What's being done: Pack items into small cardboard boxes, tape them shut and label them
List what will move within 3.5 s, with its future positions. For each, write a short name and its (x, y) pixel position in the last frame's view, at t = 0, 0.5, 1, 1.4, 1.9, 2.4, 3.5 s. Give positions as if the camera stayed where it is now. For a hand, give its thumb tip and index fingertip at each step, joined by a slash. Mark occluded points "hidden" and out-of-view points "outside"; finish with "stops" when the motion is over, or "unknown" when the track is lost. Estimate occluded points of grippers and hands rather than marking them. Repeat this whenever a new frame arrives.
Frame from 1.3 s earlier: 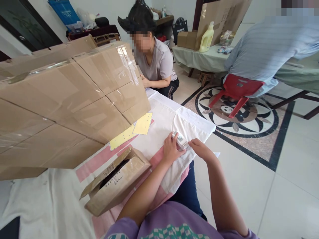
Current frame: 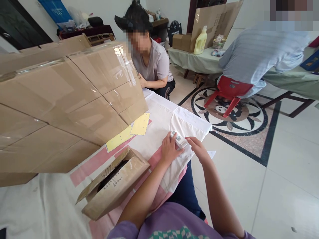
right hand: (187, 139)/(184, 140) (188, 142)/(190, 148) (184, 142)/(190, 145) (183, 141)/(188, 146) (186, 137)/(188, 143) (184, 144)/(187, 150) (185, 144)/(185, 149)

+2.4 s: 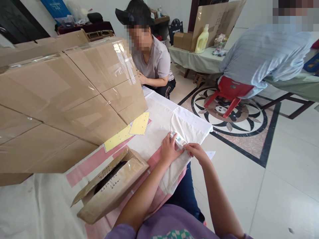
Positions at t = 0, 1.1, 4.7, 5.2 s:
left hand: (182, 148)/(176, 134) (183, 150)/(184, 143) (162, 196)/(165, 194) (162, 195)/(166, 188)

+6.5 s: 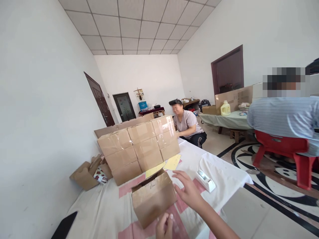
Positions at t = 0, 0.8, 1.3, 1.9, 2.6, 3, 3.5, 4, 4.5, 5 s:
small cardboard box with black print: (154, 197) (150, 198) (149, 196) (149, 192) (150, 192) (150, 191) (150, 192) (149, 190) (153, 189) (201, 151)
strip of clear tape: (172, 209) (154, 196) (133, 193) (137, 191) (140, 191) (138, 192) (138, 191) hidden hidden hidden
left hand: (169, 213)/(170, 227) (153, 187)/(152, 196) (134, 186)/(129, 196) (138, 186)/(136, 194) (140, 191)/(137, 195) (139, 191)/(137, 195) (138, 190)/(134, 187) (140, 192)/(137, 188) (137, 188)/(134, 185) unknown
right hand: (174, 186)/(170, 180) (156, 197)/(154, 178) (155, 197)/(154, 178) (155, 196)/(154, 178) (155, 193)/(154, 178) (154, 192)/(154, 178) (155, 193)/(154, 179) (157, 192)/(155, 177) (168, 200)/(164, 171) (209, 154)/(217, 147)

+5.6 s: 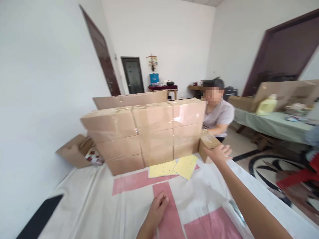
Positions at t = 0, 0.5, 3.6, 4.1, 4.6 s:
small cardboard box with black print: (209, 147) (172, 157) hidden hidden hidden
small cardboard box with torn flaps: (76, 152) (76, 152) outside outside (156, 235)
white patterned snack packet: (94, 157) (94, 157) hidden (111, 192) (124, 196)
left hand: (170, 196)/(166, 205) (82, 161)/(69, 165) outside/(85, 235) (126, 194)/(122, 188) unknown
right hand: (205, 146)/(218, 144) (98, 173)/(97, 167) (148, 236)/(153, 185) unknown

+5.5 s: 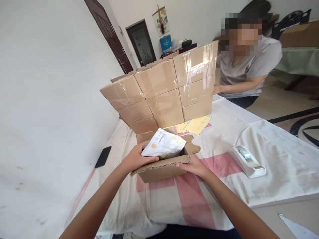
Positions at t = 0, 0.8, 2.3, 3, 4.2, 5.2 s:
small cardboard box with torn flaps: (163, 161) (160, 164) (176, 153) (178, 153) stops
white patterned snack packet: (163, 144) (165, 164) hidden hidden hidden hidden
left hand: (159, 158)/(156, 144) (145, 167)/(147, 167) (148, 148)/(148, 142) stops
right hand: (176, 164)/(176, 148) (176, 173)/(174, 151) (177, 159)/(176, 143) (175, 159)/(177, 142) (174, 162)/(176, 142) unknown

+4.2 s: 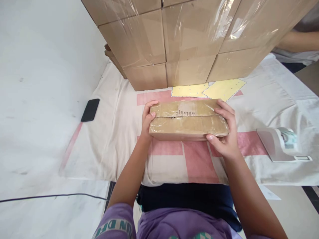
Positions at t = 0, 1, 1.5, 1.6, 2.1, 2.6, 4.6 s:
small cardboard box with torn flaps: (188, 119) (188, 120) (188, 119) (188, 119) (188, 119) (187, 121) (186, 126)
left hand: (155, 112)/(157, 104) (155, 113)/(157, 104) (155, 113)/(157, 103) (155, 112)/(157, 103) (155, 112)/(157, 104) (156, 118)/(157, 110) unknown

